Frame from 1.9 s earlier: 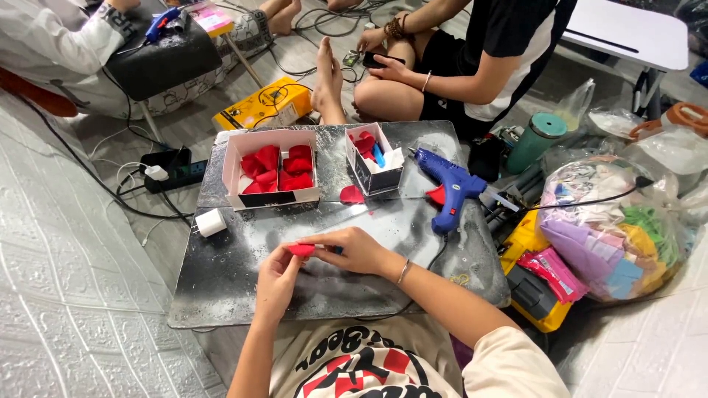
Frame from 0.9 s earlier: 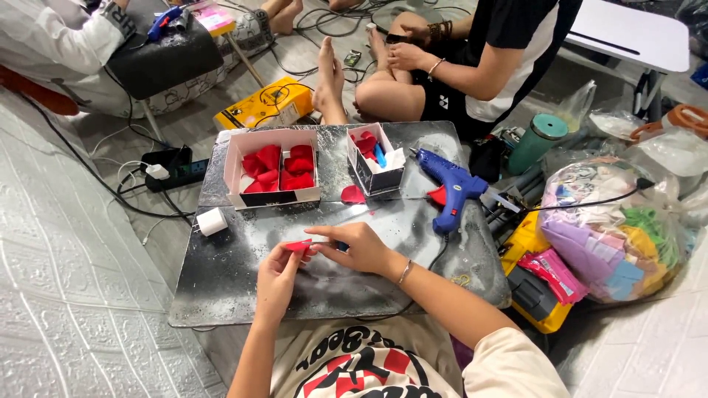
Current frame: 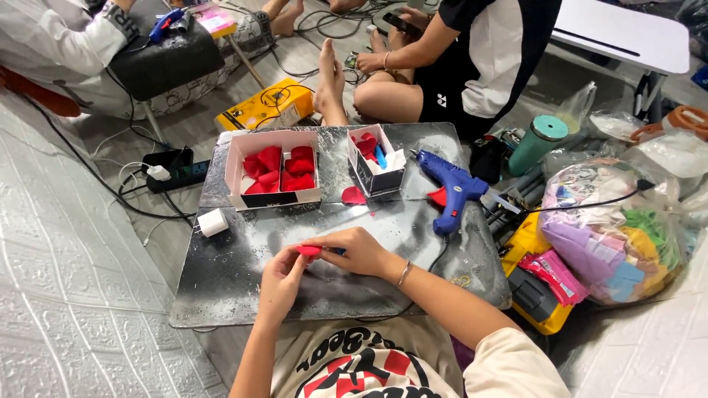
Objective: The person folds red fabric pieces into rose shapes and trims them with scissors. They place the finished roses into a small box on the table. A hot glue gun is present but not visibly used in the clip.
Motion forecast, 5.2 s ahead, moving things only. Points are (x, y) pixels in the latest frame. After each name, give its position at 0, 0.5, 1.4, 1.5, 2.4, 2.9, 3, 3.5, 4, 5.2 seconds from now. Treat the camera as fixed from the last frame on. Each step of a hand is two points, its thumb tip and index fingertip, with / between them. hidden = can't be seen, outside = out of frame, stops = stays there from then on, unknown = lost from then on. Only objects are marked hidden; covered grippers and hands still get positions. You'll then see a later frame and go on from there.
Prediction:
red fabric petal: (309, 251) (309, 251) (304, 247) (307, 249) (312, 250) (308, 247) (308, 247) (307, 245) (297, 244) (296, 241)
blue-handled scissors: (336, 251) (336, 251) (340, 249) (340, 242) (336, 251) (341, 251) (341, 250) (349, 229) (335, 255) (334, 249)
left hand: (307, 252)/(313, 247) (307, 253)/(314, 246) (309, 251)/(315, 249) (307, 250)/(313, 248) (311, 251)/(317, 248) (312, 251)/(319, 252) (312, 251)/(319, 252) (303, 247)/(310, 242) (297, 247)/(286, 229) (296, 247)/(275, 228)
right hand: (315, 251)/(299, 238) (317, 251)/(300, 239) (314, 244)/(303, 235) (316, 240)/(306, 228) (315, 250)/(298, 239) (316, 245)/(305, 239) (316, 244)/(307, 238) (326, 224)/(320, 221) (317, 256)/(305, 226) (315, 253)/(300, 230)

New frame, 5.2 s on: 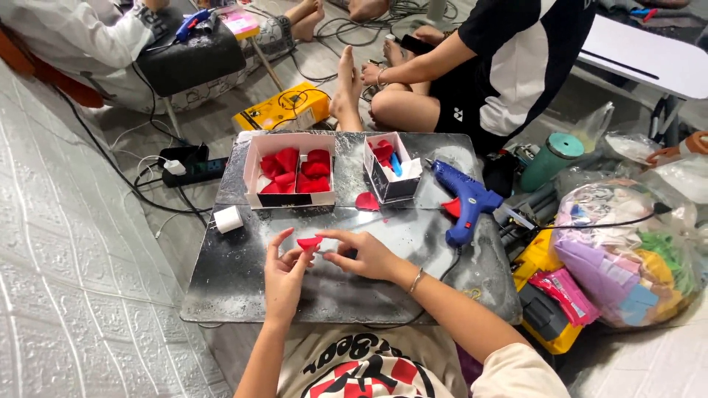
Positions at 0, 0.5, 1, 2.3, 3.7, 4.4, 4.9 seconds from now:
blue-handled scissors: (347, 253) (350, 251) (356, 240) (348, 253) (345, 257) (352, 271) (357, 198)
left hand: (309, 249)/(290, 229) (320, 256)/(305, 230) (320, 253)/(297, 228) (318, 255)/(296, 228) (271, 170)/(270, 169) (293, 165)/(285, 133) (315, 252)/(315, 227)
right hand: (328, 256)/(315, 233) (329, 251)/(317, 245) (335, 241)/(325, 223) (331, 258)/(318, 247) (346, 259)/(343, 248) (359, 294)/(340, 268) (344, 321)/(326, 259)

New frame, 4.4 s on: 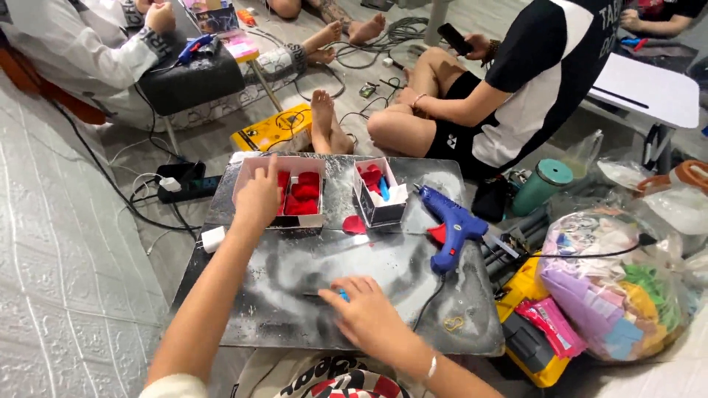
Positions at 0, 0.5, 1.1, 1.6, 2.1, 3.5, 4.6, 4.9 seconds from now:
blue-handled scissors: (340, 294) (337, 215) stops
paint-stained black lap table: (340, 250) (340, 250) (340, 219) (338, 193) (340, 185) (338, 191) stops
left hand: (281, 189)/(274, 157) (294, 280)/(295, 255) (255, 302)/(243, 246) (256, 266)/(253, 213) (262, 311)/(259, 285) (298, 223)/(302, 210) (274, 209)/(291, 196) (271, 203)/(289, 191)
right hand: (341, 321)/(322, 295) (326, 348)/(308, 285) (328, 294)/(307, 250) (320, 263)/(309, 221) (315, 257)/(308, 222) (475, 241)/(481, 234) (439, 248)/(443, 274) (432, 254)/(436, 269)

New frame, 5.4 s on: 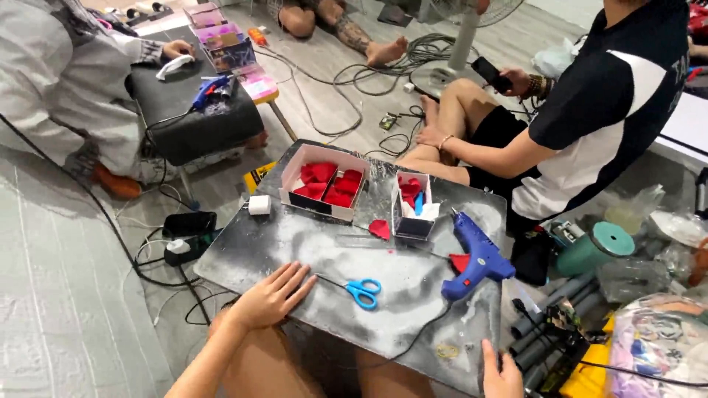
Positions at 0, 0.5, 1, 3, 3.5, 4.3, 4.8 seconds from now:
paint-stained black lap table: (364, 256) (364, 248) (369, 241) (354, 236) (353, 233) (364, 235) (368, 234)
left hand: (295, 295)/(316, 281) (308, 304)/(329, 295) (329, 331)/(341, 295) (292, 298)/(325, 277) (302, 293)/(326, 275) (300, 290)/(337, 281) (305, 298)/(342, 273)
right hand: (485, 340)/(488, 370) (496, 324)/(497, 351) (500, 305)/(507, 314) unknown

